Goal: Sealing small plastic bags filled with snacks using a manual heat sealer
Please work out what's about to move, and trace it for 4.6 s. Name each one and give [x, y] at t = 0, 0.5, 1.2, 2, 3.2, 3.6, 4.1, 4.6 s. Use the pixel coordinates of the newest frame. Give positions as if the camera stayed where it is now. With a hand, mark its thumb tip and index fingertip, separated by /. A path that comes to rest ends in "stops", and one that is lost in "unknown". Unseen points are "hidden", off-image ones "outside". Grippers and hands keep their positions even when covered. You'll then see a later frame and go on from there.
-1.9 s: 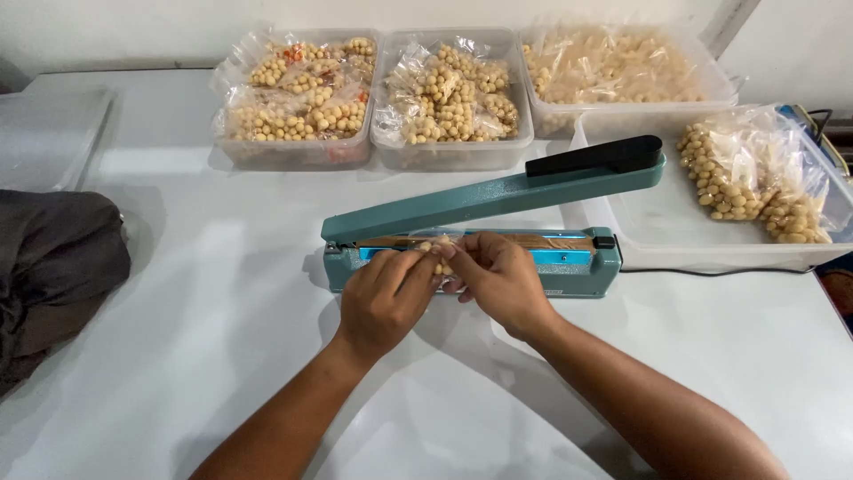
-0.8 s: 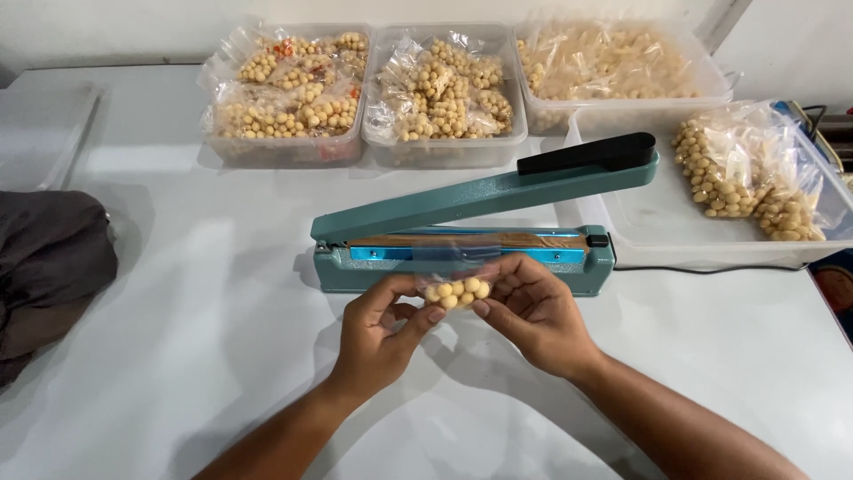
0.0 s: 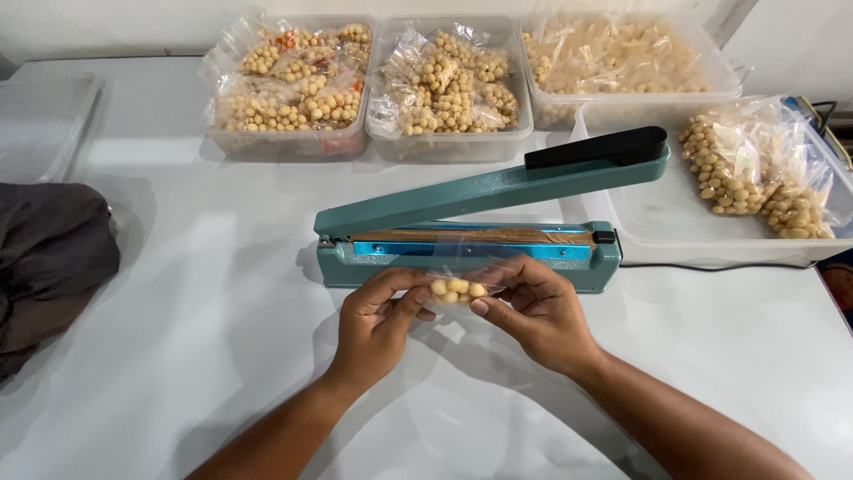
small clear bag of round snacks: [457, 285] [461, 308] [471, 347] [458, 297] [454, 314] [455, 303] [459, 308] [463, 309]
left hand: [424, 289]/[436, 280] [442, 299]/[448, 291] [464, 349]/[477, 327] [444, 303]/[444, 287] [450, 303]/[450, 304] [436, 292]/[440, 291] [459, 315]/[451, 287] [445, 302]/[450, 296]
right hand: [472, 305]/[478, 286] [486, 295]/[487, 263] [484, 327]/[482, 329] [462, 312]/[463, 291] [460, 306]/[463, 303] [476, 291]/[479, 290] [469, 299]/[470, 300] [478, 300]/[482, 304]

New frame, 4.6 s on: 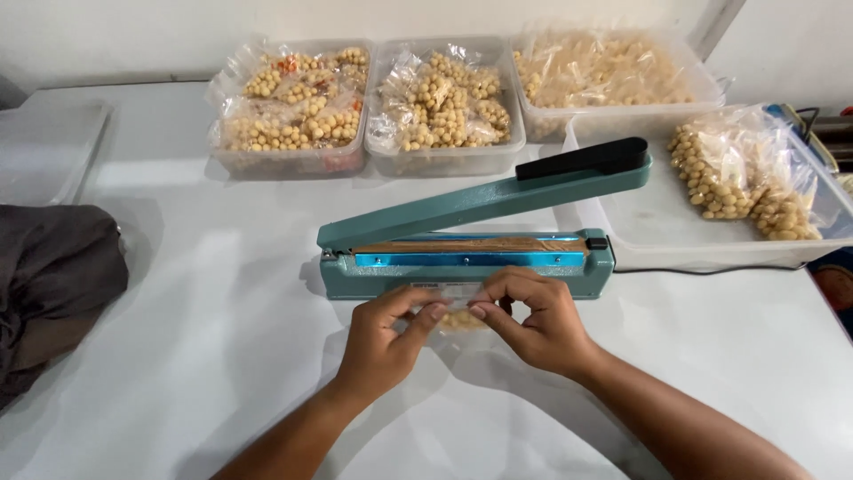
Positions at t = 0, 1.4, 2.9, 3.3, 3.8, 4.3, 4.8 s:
small clear bag of round snacks: hidden hidden [531, 333] [511, 309] [516, 317] stops
left hand: [444, 308]/[449, 303] [562, 352]/[558, 325] [539, 353]/[531, 331] [519, 327]/[514, 304] [526, 335]/[516, 315] stops
right hand: [476, 306]/[479, 309] [662, 244]/[660, 250] [584, 307]/[575, 300] [633, 261]/[624, 278] [620, 259]/[612, 274] stops

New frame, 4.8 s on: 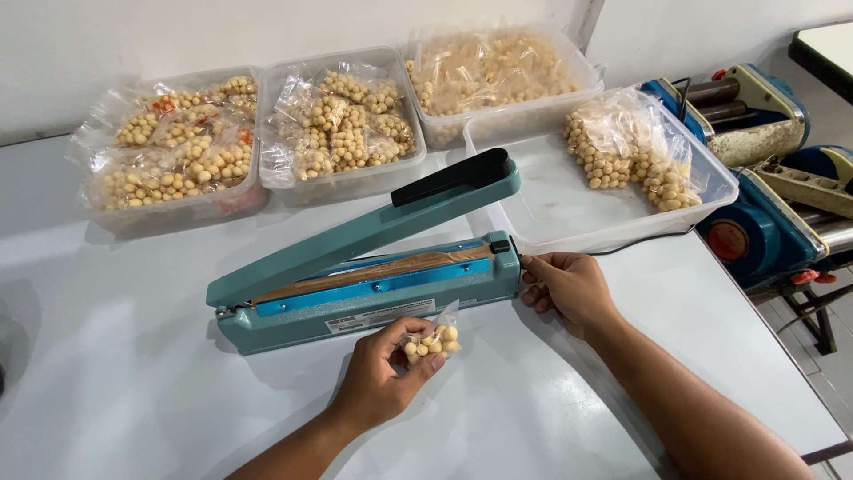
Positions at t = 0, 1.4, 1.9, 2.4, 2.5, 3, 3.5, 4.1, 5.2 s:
small clear bag of round snacks: [432, 341] [427, 335] [421, 322] [399, 312] [403, 317] [408, 313] [408, 308] [405, 314] [413, 340]
left hand: [442, 358]/[433, 339] [436, 353]/[432, 328] [422, 348]/[420, 320] [404, 342]/[382, 294] [409, 346]/[389, 295] [402, 343]/[391, 301] [392, 322]/[391, 304] [379, 311]/[388, 299] [407, 333]/[404, 317]
right hand: [523, 256]/[521, 275] [525, 258]/[523, 276] [449, 345]/[450, 297] [408, 346]/[413, 308] [409, 357]/[412, 320] [416, 346]/[424, 320] [426, 323]/[428, 308] [434, 312]/[432, 303] [422, 331]/[425, 322]

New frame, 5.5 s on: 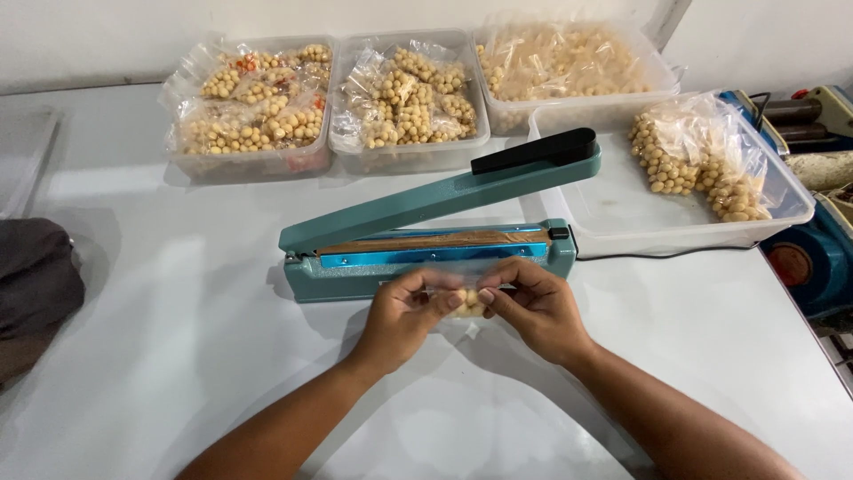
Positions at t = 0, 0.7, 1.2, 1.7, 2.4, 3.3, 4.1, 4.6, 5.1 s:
small clear bag of round snacks: [467, 300] [455, 289] [440, 284] [436, 283] [435, 287] [434, 287] [415, 275] [410, 270] [409, 269]
left hand: [463, 293]/[463, 281] [430, 274]/[433, 281] [413, 277]/[416, 272] [404, 264]/[413, 280] [404, 266]/[411, 285] [443, 321]/[432, 292] [419, 282]/[418, 295] [411, 273]/[411, 296] [413, 277]/[411, 296]
right hand: [484, 295]/[482, 289] [487, 282]/[484, 286] [470, 270]/[470, 275] [465, 262]/[464, 275] [469, 271]/[465, 281] [469, 273]/[466, 284] [465, 266]/[464, 273] [453, 281]/[454, 283] [429, 298]/[442, 273]

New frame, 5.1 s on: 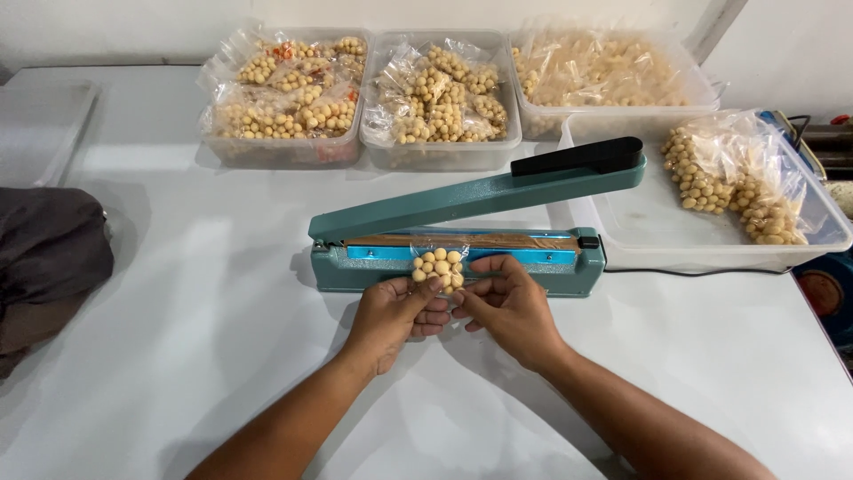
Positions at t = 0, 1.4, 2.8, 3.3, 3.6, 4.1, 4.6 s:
left hand: [443, 275]/[438, 294] [438, 284]/[430, 298] [430, 288]/[431, 296] stops
right hand: [457, 297]/[470, 273] [453, 289]/[468, 277] [538, 289]/[557, 177] [540, 285]/[557, 183] stops

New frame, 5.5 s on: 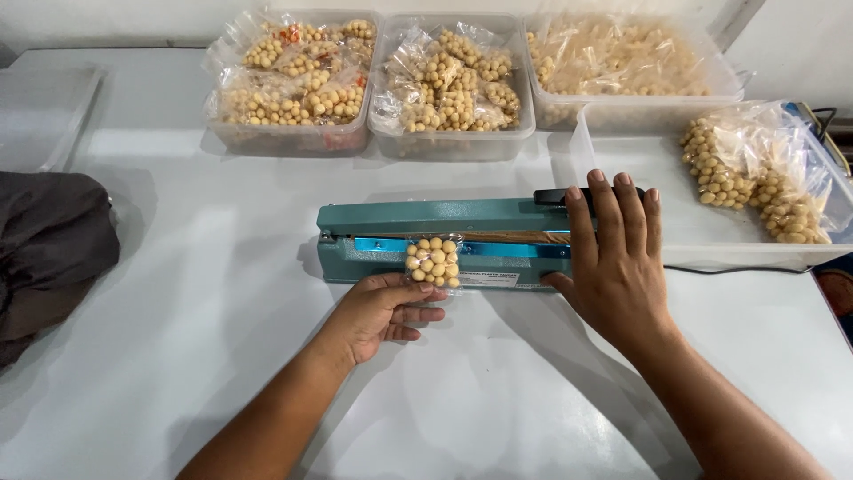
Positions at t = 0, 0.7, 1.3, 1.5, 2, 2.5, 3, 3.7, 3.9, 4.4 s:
left hand: [433, 285]/[438, 283] [433, 285]/[438, 284] [435, 287]/[440, 288] [435, 286]/[428, 308] [390, 269]/[428, 221] [404, 272]/[428, 225] [413, 281]/[435, 221] [423, 281]/[436, 220] [430, 284]/[437, 221] [434, 285]/[440, 219]
right hand: [546, 278]/[573, 194] [548, 274]/[572, 202] [544, 269]/[570, 208] stops

